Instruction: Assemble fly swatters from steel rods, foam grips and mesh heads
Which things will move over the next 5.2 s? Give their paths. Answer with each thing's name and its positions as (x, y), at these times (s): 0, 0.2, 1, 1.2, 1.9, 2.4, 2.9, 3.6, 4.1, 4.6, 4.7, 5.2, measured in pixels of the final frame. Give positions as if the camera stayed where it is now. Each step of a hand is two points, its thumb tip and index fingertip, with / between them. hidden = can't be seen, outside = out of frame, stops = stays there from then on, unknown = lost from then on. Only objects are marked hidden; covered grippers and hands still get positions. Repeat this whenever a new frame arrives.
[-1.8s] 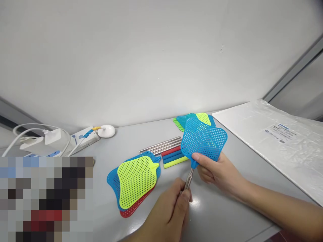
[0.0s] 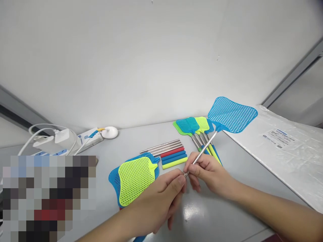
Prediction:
blue mesh swatter head: (233, 115) (265, 102) (277, 105) (288, 109) (293, 101) (303, 98) (273, 111) (266, 126) (262, 119) (253, 140) (254, 137) (232, 117)
steel rod with blue foam grip: (190, 169) (188, 154) (169, 142) (174, 146) (177, 148) (191, 138) (190, 153) (181, 160) (177, 154) (168, 169) (167, 166) (160, 161)
left hand: (184, 174)/(186, 192) (169, 170)/(164, 181) (121, 164)/(120, 164) (127, 166)/(123, 165) (130, 166)/(113, 176) (122, 163)/(111, 169) (141, 176)/(133, 176) (148, 179)/(142, 177) (140, 175)/(135, 177) (146, 182)/(141, 182) (143, 179)/(137, 184) (138, 174)/(131, 189)
right hand: (188, 165)/(187, 173) (209, 134)/(205, 141) (233, 112)/(229, 119) (212, 126)/(205, 133) (216, 128)/(208, 135) (239, 117)/(237, 123) (211, 133)/(203, 141) (204, 152)/(191, 145) (225, 126)/(210, 126) (204, 151)/(181, 145) (211, 148)/(186, 140) (221, 132)/(221, 139)

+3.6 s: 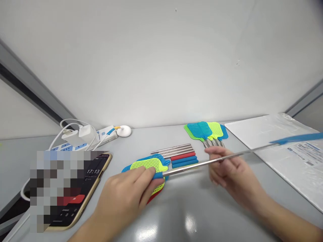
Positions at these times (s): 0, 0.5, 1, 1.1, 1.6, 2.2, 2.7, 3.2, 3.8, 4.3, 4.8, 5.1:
blue mesh swatter head: (300, 138) (295, 129) (282, 152) (285, 149) (257, 124) (218, 138) (199, 122) (227, 128) (228, 130) (221, 120) (208, 127) (208, 127)
steel rod with blue foam grip: (194, 165) (190, 159) (181, 172) (180, 170) (173, 163) (165, 171) (194, 195) (219, 154) (212, 153) (222, 151) (219, 155) (220, 156)
left hand: (160, 180)/(153, 178) (152, 175)/(147, 176) (158, 183)/(152, 182) (155, 180)/(149, 183) (151, 174)/(143, 188) (160, 178)/(159, 187) (188, 210)/(194, 207) (165, 192)/(176, 191) (165, 195)/(176, 195) stops
right hand: (220, 159)/(205, 151) (244, 133)/(227, 132) (220, 158)/(195, 149) (229, 155)/(200, 144) (241, 140)/(240, 147) (204, 164)/(200, 170) (191, 182)/(193, 191) (222, 141)/(233, 153) (219, 145)/(211, 145) (226, 145)/(217, 146) (221, 148)/(215, 152) (223, 150)/(215, 153)

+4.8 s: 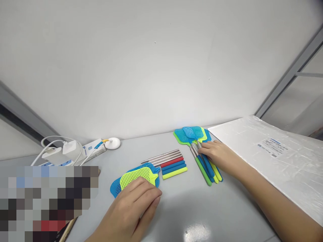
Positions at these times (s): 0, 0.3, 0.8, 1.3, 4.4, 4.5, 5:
lime foam grip: (175, 173) (175, 173) (175, 173) (175, 173) (137, 185) (140, 187) (144, 188)
telescopic steel rod: hidden hidden hidden hidden (197, 163) (193, 164) (187, 165)
left hand: (153, 202)/(163, 201) (154, 202)/(164, 200) (154, 200)/(162, 200) (155, 199)/(162, 200) (146, 187)/(150, 176) (149, 188)/(151, 177) (149, 190)/(150, 182)
right hand: (205, 151)/(201, 156) (207, 152)/(201, 157) (206, 157)/(201, 160) (203, 156)/(201, 153) (202, 163)/(195, 165) (196, 160)/(190, 162) (187, 163)/(185, 164)

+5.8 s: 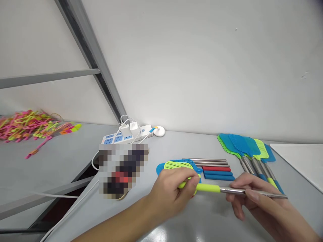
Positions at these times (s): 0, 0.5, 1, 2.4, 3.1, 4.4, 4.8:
lime foam grip: (200, 187) (195, 189) (200, 189) hidden (180, 161) (190, 178) (188, 179)
telescopic steel rod: (242, 192) (221, 194) (219, 196) (189, 152) (191, 153) (202, 173) (203, 174)
lime mesh swatter head: (178, 166) (178, 166) (178, 166) (187, 189) (190, 194) (270, 158) (264, 160)
left hand: (196, 179)/(200, 184) (190, 177)/(199, 177) (205, 182)/(203, 185) (184, 158)/(178, 169) (187, 160)/(183, 168) (195, 180)/(193, 185) (195, 181)/(193, 184)
right hand: (246, 186)/(232, 188) (233, 199)/(221, 193) (224, 201)/(215, 198) (202, 209)/(193, 190) (212, 211)/(198, 206) (256, 171)/(246, 178) (255, 172)/(246, 176)

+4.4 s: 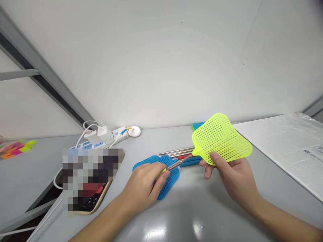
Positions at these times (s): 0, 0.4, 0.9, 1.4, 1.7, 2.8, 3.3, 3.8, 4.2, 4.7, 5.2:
lime foam grip: (163, 173) (161, 174) (166, 175) (166, 193) (158, 204) (142, 197) (136, 194) (102, 167) (107, 169) (128, 178) (118, 175)
telescopic steel rod: (174, 165) (174, 166) (176, 168) (180, 176) (179, 181) (193, 154) (222, 187) (203, 147) (214, 141) (241, 166) (220, 150)
lime mesh swatter head: (221, 139) (217, 142) (217, 140) (214, 142) (213, 144) (264, 134) (321, 177) outside outside hidden hidden
left hand: (166, 174)/(166, 178) (166, 174)/(166, 178) (170, 178)/(167, 187) (173, 176)/(172, 201) (175, 178)/(174, 206) (167, 168)/(161, 175) (187, 189)/(182, 191) (155, 159)/(145, 167) (157, 160)/(148, 164) (178, 177)/(164, 180) (145, 155)/(132, 162)
right hand: (211, 153)/(206, 161) (211, 154)/(206, 159) (209, 155)/(204, 158) (207, 159)/(208, 174) (203, 163)/(205, 181) (225, 135)/(233, 149) (190, 188)/(203, 202) (232, 136)/(247, 153) (262, 118)/(271, 134) (201, 161)/(215, 183) (229, 139)/(243, 160)

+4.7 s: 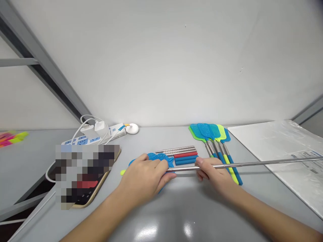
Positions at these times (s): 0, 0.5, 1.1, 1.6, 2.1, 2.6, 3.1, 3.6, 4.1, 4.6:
lime foam grip: (124, 172) (114, 169) (100, 165) (85, 146) (84, 147) (115, 166) (153, 157) (164, 166) (139, 155) (158, 167)
telescopic steel rod: (232, 165) (214, 149) (206, 158) (203, 157) (197, 142) (211, 153) (221, 149) (229, 164) (216, 160) (233, 164)
left hand: (173, 174)/(159, 176) (142, 151)/(129, 158) (160, 163)/(147, 166) (133, 148)/(127, 157) (130, 142)/(125, 150) (164, 164)/(157, 154) (160, 160)/(145, 163) (170, 169)/(153, 173) (151, 156)/(133, 161) (170, 170)/(150, 173)
right hand: (195, 159)/(208, 181) (223, 140)/(235, 160) (210, 147)/(220, 167) (211, 150)/(223, 170) (228, 132)/(241, 151) (223, 138)/(231, 161) (231, 135)/(238, 156) (203, 156)/(212, 176) (210, 158)/(219, 171) (205, 160)/(219, 175)

